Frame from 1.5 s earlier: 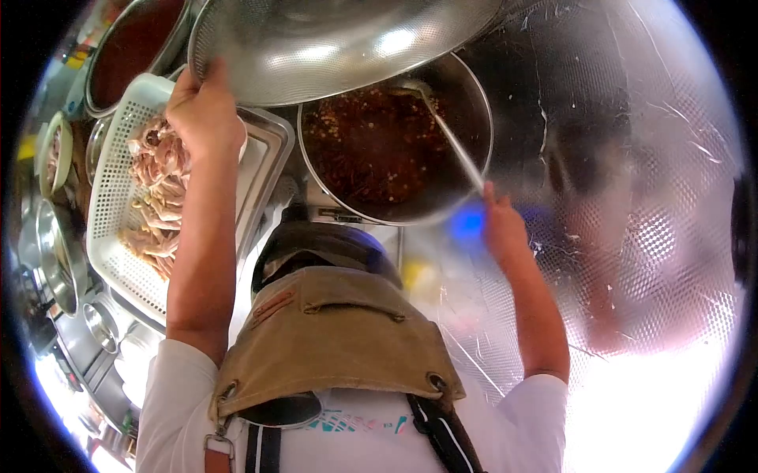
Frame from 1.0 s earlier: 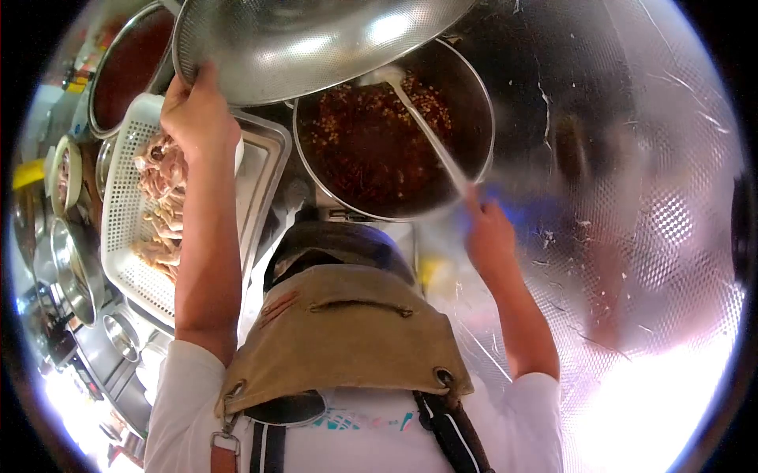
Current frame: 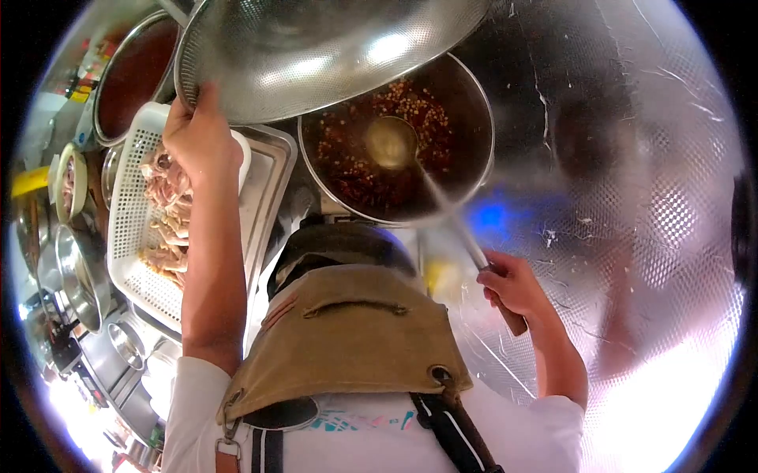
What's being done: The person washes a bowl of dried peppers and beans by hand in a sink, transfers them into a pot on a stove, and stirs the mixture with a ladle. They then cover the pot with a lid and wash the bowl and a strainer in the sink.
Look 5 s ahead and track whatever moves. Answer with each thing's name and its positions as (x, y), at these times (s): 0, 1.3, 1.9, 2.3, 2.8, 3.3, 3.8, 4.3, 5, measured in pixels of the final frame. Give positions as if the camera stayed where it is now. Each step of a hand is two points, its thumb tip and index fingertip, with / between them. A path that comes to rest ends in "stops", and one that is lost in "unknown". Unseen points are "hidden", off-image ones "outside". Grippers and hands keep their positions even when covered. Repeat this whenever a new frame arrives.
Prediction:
steel mesh strainer: (322, 45) (256, 56) (210, 151) (138, 187) (112, 320) (107, 321) (125, 399) (95, 371) (372, 39)
ladle with wooden handle: (444, 207) (414, 170) (414, 181) stops
left hand: (209, 83)/(209, 77) (169, 152)/(169, 145) (184, 259)/(166, 246) (150, 323)/(148, 307) (149, 369)/(131, 358) (159, 402)/(154, 391) (176, 436)/(171, 430) (142, 408)/(135, 402) (227, 157)/(226, 128)
right hand: (483, 275)/(480, 253) (431, 215)/(425, 204) (467, 224)/(463, 205) (394, 268)/(396, 269) (347, 218)/(345, 224) (351, 239)/(350, 243) (260, 345)/(264, 344) (118, 365)/(113, 360) (387, 178)/(381, 161)

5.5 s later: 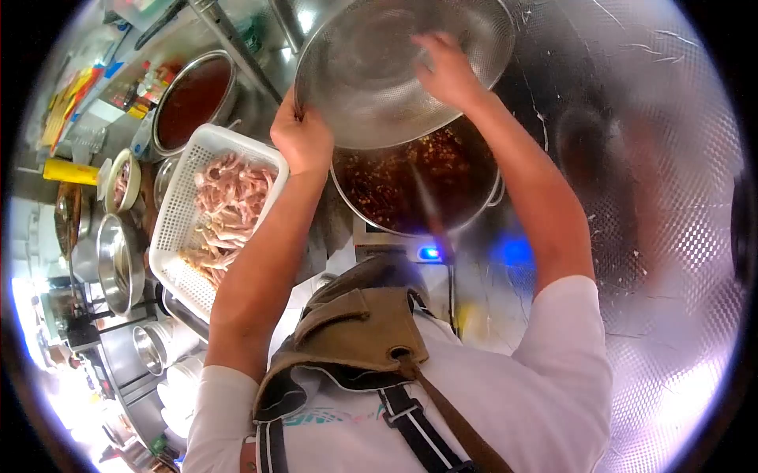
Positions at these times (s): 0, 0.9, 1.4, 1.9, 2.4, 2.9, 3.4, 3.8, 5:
steel mesh strainer: (400, 65) (429, 72) (428, 76) (420, 42) (428, 46) (447, 40) (413, 35) (421, 30) (422, 55)
left hand: (309, 106)/(305, 79) (337, 85)/(328, 66) (337, 82)/(331, 62) (322, 80)/(319, 58) (331, 83)/(328, 56) (343, 73)/(338, 56) (311, 86)/(301, 59) (321, 67)/(309, 49) (327, 101)/(317, 77)
right hand: (416, 66)/(414, 46) (385, 50)/(389, 15) (447, 37)/(459, 11) (421, 91)/(425, 79) (431, 31)/(453, 2) (375, 86)/(370, 52) (405, 122)/(414, 108) (395, 133)/(400, 115) (387, 153)/(368, 119)

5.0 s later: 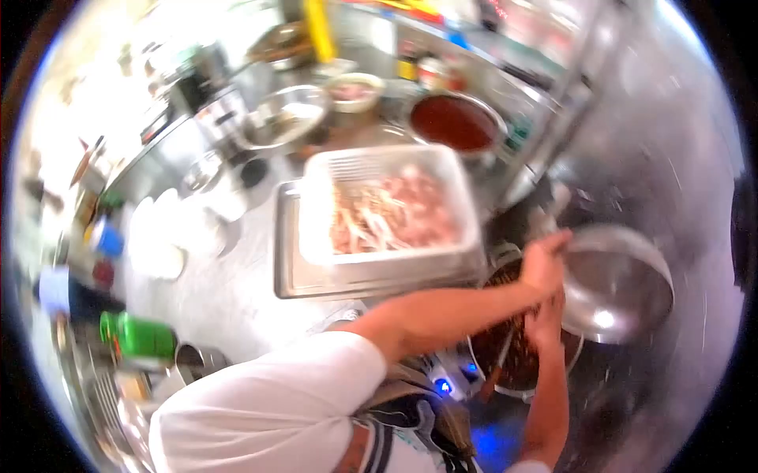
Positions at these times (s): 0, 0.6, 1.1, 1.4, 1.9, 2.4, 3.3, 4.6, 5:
steel mesh strainer: (610, 284) (546, 214) (212, 159) (174, 226) (137, 185) (132, 207) (94, 276) (80, 392) (92, 429)
stainless steel bowl: (284, 116) (284, 116) (281, 114) (279, 113) (203, 149) (164, 184) (88, 251) (75, 376) (94, 414)
left hand: (556, 255)/(566, 237) (452, 189)/(452, 177) (174, 207)/(178, 199) (151, 268)/(153, 264) (128, 208)/(130, 209) (127, 232)/(128, 233) (96, 290)/(96, 292) (79, 386)/(81, 392) (95, 429)/(96, 430)
right hand: (531, 310)/(548, 282) (580, 297)/(591, 285) (289, 133)/(291, 144) (291, 137)/(295, 137) (216, 177)/(218, 178) (170, 188)/(171, 191) (100, 247)/(101, 251) (78, 376)/(81, 378) (93, 410)/(93, 409)

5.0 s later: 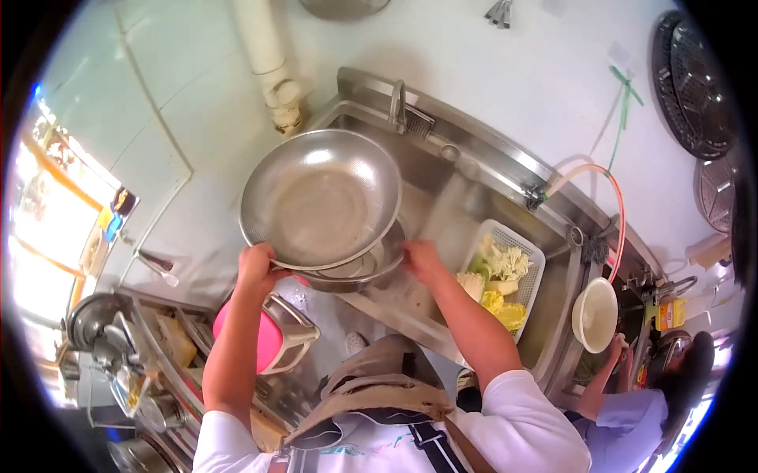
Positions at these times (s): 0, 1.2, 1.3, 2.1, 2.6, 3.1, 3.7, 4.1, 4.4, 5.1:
steel mesh strainer: (320, 199) (344, 200) (345, 201) (369, 187) (375, 168) (381, 161) (371, 166) (373, 172) (362, 158) (362, 178)
stainless steel bowl: (355, 266) (347, 197) stops
left hand: (271, 252)/(273, 249) (307, 221)/(306, 217) (312, 215)/(311, 216) (361, 151)/(367, 147) (385, 157)/(390, 148) (382, 144)/(384, 147) (340, 152)/(347, 155) (367, 139)/(372, 145) (356, 151)/(356, 161) (325, 147)/(337, 156)
right hand: (401, 243)/(403, 248) (377, 128)/(399, 117) (378, 128)/(398, 117) (392, 148)/(386, 152) (401, 161)/(390, 159) (418, 154)/(411, 150) (419, 174)/(411, 168) (389, 236)/(382, 237) (359, 179)/(369, 168) (411, 186)/(400, 191)

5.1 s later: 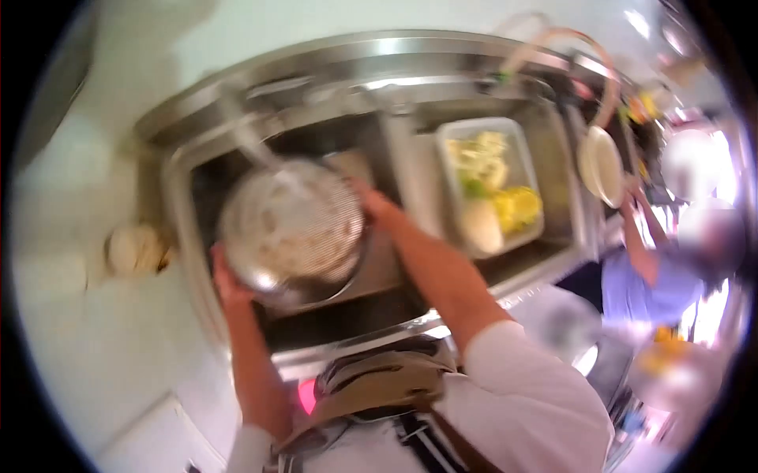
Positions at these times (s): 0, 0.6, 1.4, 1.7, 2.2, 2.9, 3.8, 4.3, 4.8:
steel mesh strainer: (291, 227) (308, 197) (281, 239) (268, 244) (191, 289) (191, 326) (260, 272) (300, 284) (226, 290)
stainless steel bowl: (326, 281) (326, 281) (326, 281) (326, 281) (326, 281) (244, 313) (290, 309) (225, 345) (262, 333)
left hand: (221, 246)/(241, 233) (243, 216)/(263, 215) (296, 317)/(250, 281) (250, 316)/(234, 302) (207, 372)/(182, 357) (205, 397)/(188, 382) (245, 296)/(243, 287) (266, 282)/(266, 276) (236, 309)/(219, 294)
right hand: (348, 181)/(337, 190) (374, 142)/(358, 143) (297, 145)/(295, 143) (311, 173)/(307, 183) (349, 241)/(350, 237) (374, 246)/(372, 235) (434, 250)/(430, 239) (332, 310)/(302, 280) (385, 313)/(378, 303)

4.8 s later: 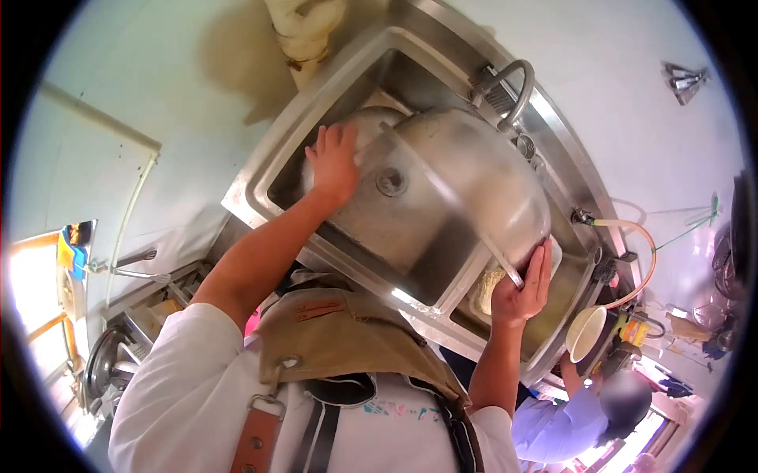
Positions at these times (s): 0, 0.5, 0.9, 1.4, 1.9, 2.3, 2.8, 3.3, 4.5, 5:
steel mesh strainer: (361, 136) (382, 147) (337, 143) (369, 176) (376, 182) (375, 175) (367, 175) (404, 216) (430, 285) (399, 235)
stainless steel bowl: (471, 189) (523, 250) (532, 230) (552, 250) (453, 257) (337, 235) (325, 110) (350, 156) (474, 324) (304, 319)
left hand: (348, 156)/(352, 132) (325, 140)/(344, 113) (255, 161)/(259, 140) (288, 168)/(297, 165) (298, 173)/(302, 148) (309, 172)/(303, 138) (319, 163)/(302, 134) (345, 244)/(338, 208) (379, 377)/(380, 382) (266, 172)/(260, 139)
right hand: (517, 257)/(542, 244) (526, 313)/(544, 301) (502, 298)/(524, 283) (442, 254)/(447, 240) (450, 223)/(439, 211) (487, 121)/(468, 119) (480, 120)/(471, 107) (482, 107)/(477, 100) (450, 192)/(447, 184) (476, 276)/(480, 252)

